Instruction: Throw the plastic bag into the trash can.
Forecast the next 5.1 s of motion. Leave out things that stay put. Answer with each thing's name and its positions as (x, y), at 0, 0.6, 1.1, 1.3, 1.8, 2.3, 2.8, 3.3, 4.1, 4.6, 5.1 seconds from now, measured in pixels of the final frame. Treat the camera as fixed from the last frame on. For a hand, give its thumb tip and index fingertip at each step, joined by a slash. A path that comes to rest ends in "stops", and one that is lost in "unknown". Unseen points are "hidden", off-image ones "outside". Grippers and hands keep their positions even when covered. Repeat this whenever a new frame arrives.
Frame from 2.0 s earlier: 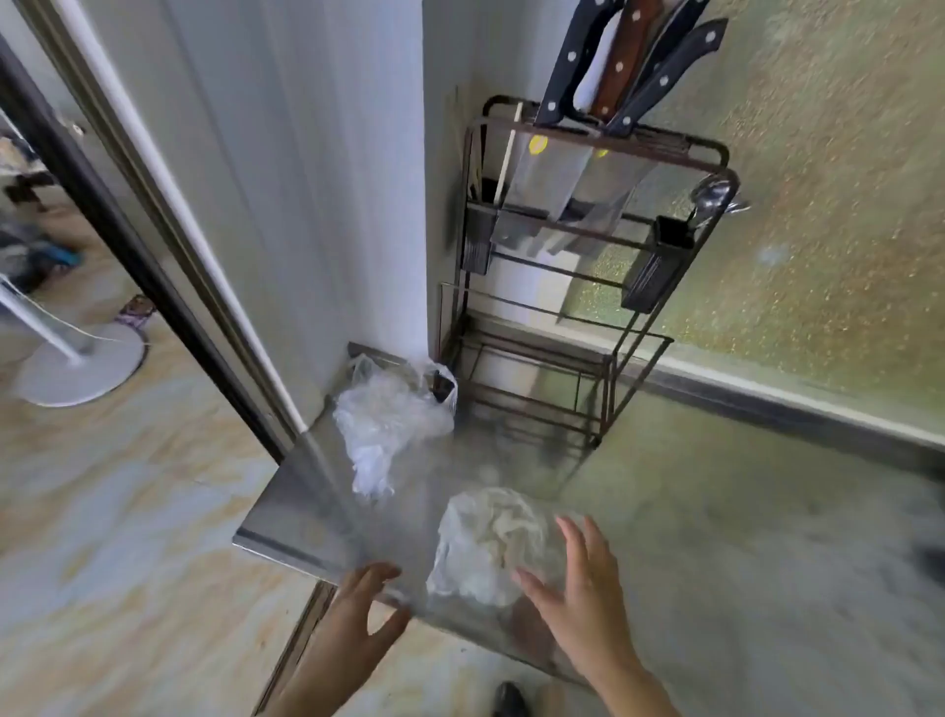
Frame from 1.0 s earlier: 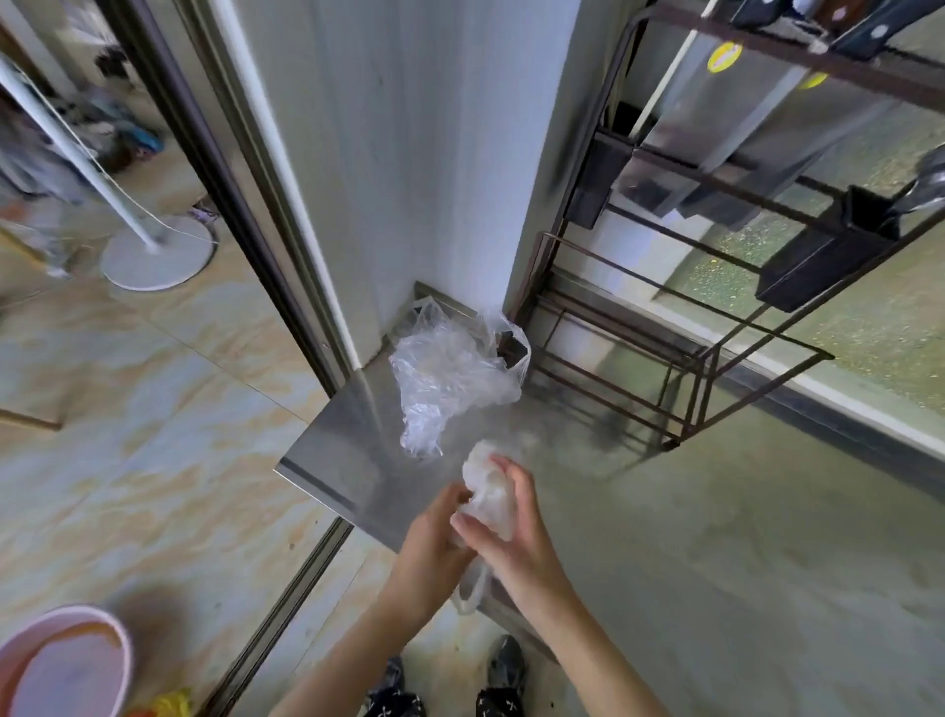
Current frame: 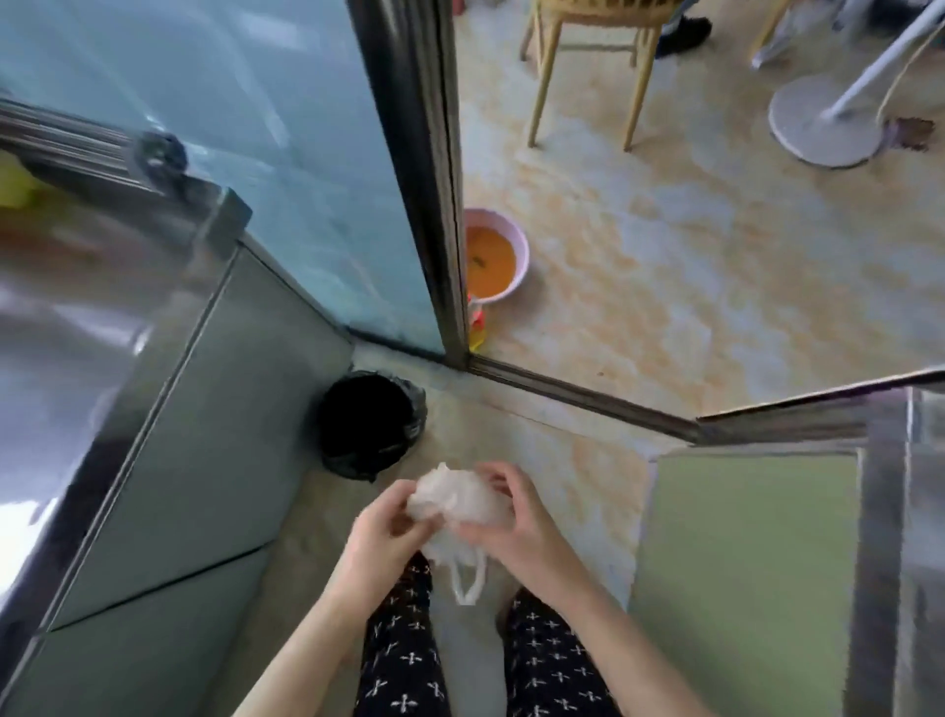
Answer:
clear plastic bag: outside outside outside outside outside outside outside (891, 531) (346, 484) (366, 420) (329, 428)
left hand: (442, 520)/(436, 510) (352, 440)/(340, 429) (470, 478)/(476, 458) (638, 541)/(644, 514) outside outside outside outside/(935, 471) (285, 480)/(282, 472) (308, 485)/(307, 481) (289, 474)/(289, 472)
right hand: (449, 522)/(469, 471) (402, 471)/(415, 455) (529, 520)/(548, 501) (683, 648)/(713, 637) outside outside outside outside (343, 458)/(349, 452) (361, 405)/(373, 396) (348, 414)/(346, 407)

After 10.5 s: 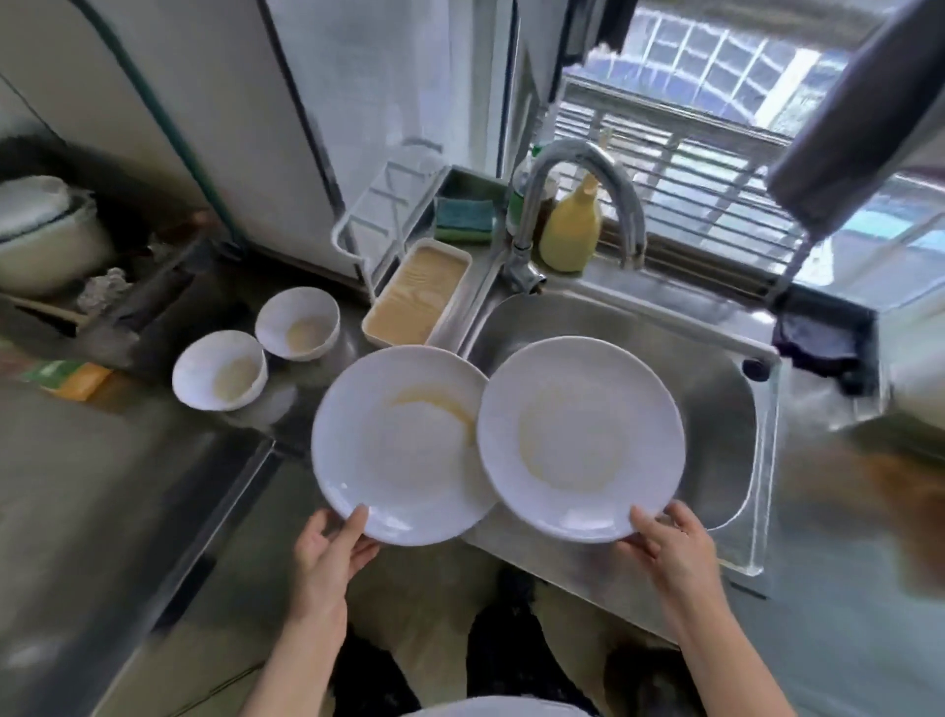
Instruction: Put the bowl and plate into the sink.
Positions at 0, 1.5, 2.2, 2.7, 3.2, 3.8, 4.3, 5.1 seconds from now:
white plate with faint ring stain: (580, 438) (593, 361) (593, 361) hidden hidden hidden hidden hidden
white plate with brown streak: (408, 444) (519, 404) (571, 414) (532, 395) stops
small white bowl: (220, 371) (220, 371) (220, 371) (220, 371) (220, 371) (221, 369) (231, 385) (568, 381)
small white bowl: (298, 324) (298, 324) (298, 324) (298, 324) (298, 324) (298, 321) (326, 334) (657, 418)
left hand: (365, 508)/(362, 497) (485, 468)/(478, 459) (541, 472)/(460, 439) (543, 473)/(463, 440) (389, 465)/(381, 459) (200, 385)/(210, 391) (208, 401)/(217, 403) (550, 383)/(537, 383)
right hand: (628, 513)/(630, 499) (592, 422)/(584, 409) (618, 451)/(623, 438) (583, 446)/(584, 460) (532, 400)/(518, 397) (307, 337)/(322, 347) (333, 348)/(348, 347) (661, 433)/(661, 436)

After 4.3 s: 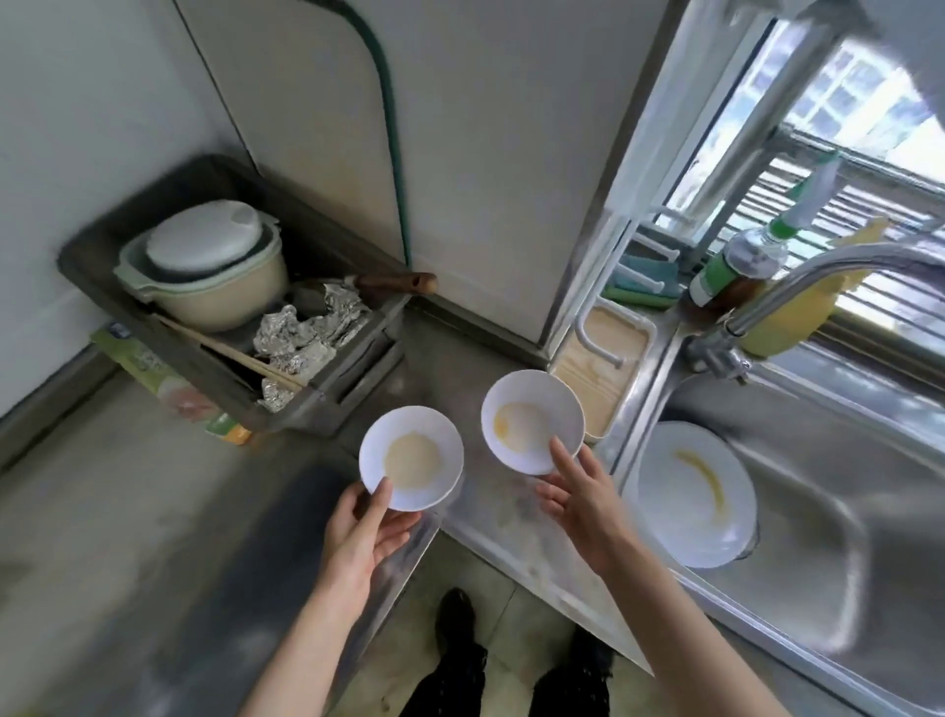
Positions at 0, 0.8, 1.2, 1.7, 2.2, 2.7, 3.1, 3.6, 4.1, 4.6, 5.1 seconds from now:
small white bowl: (411, 458) (777, 498) (780, 510) (834, 532) (831, 544) stops
small white bowl: (532, 421) (867, 548) (830, 540) (928, 553) hidden hidden hidden hidden hidden hidden hidden
left hand: (392, 478)/(392, 476) (767, 503)/(734, 491) (778, 517)/(744, 506) (827, 535)/(794, 525) (781, 595)/(745, 595) (767, 593)/(734, 611) (828, 588)/(762, 603) outside outside outside outside
right hand: (547, 444)/(542, 432) (872, 568)/(864, 568) (835, 557)/(823, 556) (890, 560)/(865, 546) (866, 577)/(853, 568) (850, 581)/(858, 594) (828, 599)/(821, 594) outside outside outside outside

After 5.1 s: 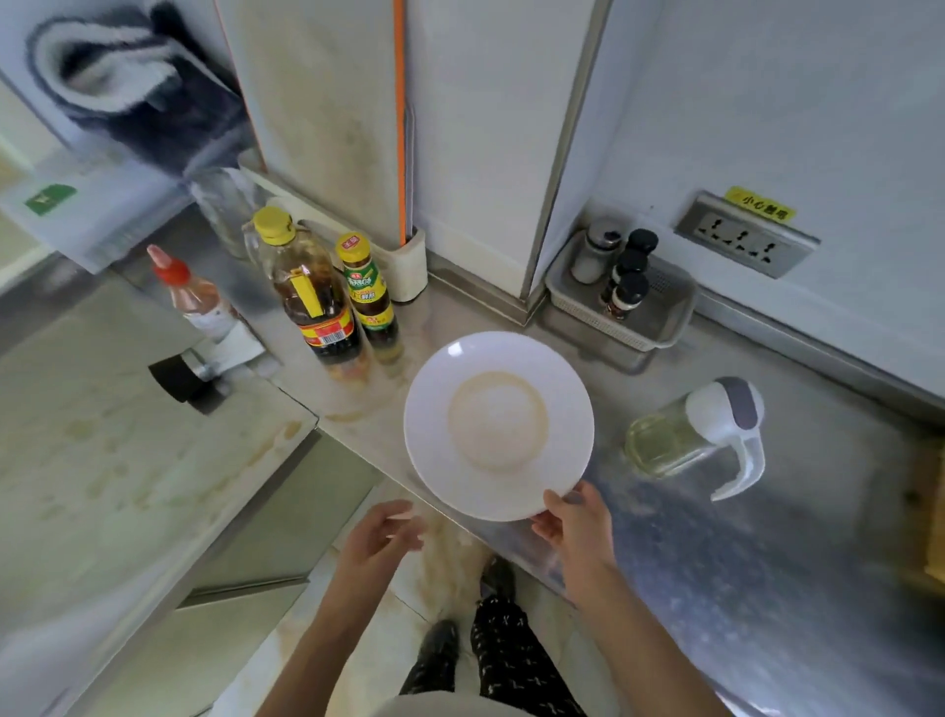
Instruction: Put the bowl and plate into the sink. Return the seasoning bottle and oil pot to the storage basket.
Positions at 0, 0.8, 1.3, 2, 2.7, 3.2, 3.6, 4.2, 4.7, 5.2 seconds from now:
white plate with tan ring stain: (499, 424) outside outside outside outside outside outside hidden hidden hidden
glass oil pot with white lid: (694, 430) (694, 430) (694, 430) (694, 430) (694, 430) (694, 430) (694, 430) (694, 430) (694, 431) (720, 348)
left hand: (423, 521)/(419, 510) outside outside outside outside outside outside (492, 589)/(493, 562) (533, 460)/(536, 446) (552, 451)/(554, 392)
right hand: (545, 495)/(550, 479) outside outside outside outside outside outside (645, 596)/(668, 560) (729, 464)/(734, 475) (742, 370)/(737, 390)

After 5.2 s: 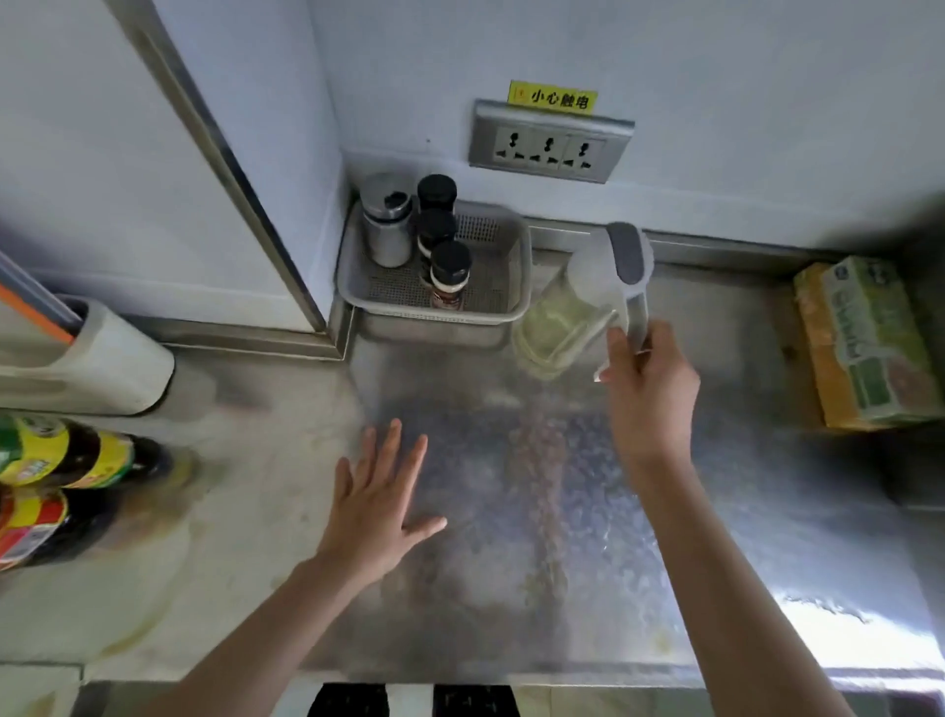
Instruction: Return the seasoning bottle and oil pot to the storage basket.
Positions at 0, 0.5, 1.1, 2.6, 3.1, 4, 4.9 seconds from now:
glass oil pot with white lid: (580, 303) (581, 223) stops
slim sauce bottle with green-yellow label: (71, 454) (71, 454) (71, 454) (470, 398) (510, 218) (485, 199) (485, 199)
large sauce bottle with yellow handle: (44, 528) (44, 528) (44, 528) (253, 458) (323, 422) (394, 408) (676, 284)
left hand: (447, 509)/(419, 429) (451, 513)/(420, 430) (273, 603)/(243, 561) (268, 504)/(176, 440) (368, 466)/(287, 411) (423, 493)/(365, 415) (523, 456)/(492, 404)
right hand: (617, 328)/(621, 354) (603, 236)/(605, 258) (476, 430)/(491, 417) (434, 424)/(461, 386) (481, 236)/(517, 200) (436, 413)/(447, 379) (650, 292)/(740, 264)

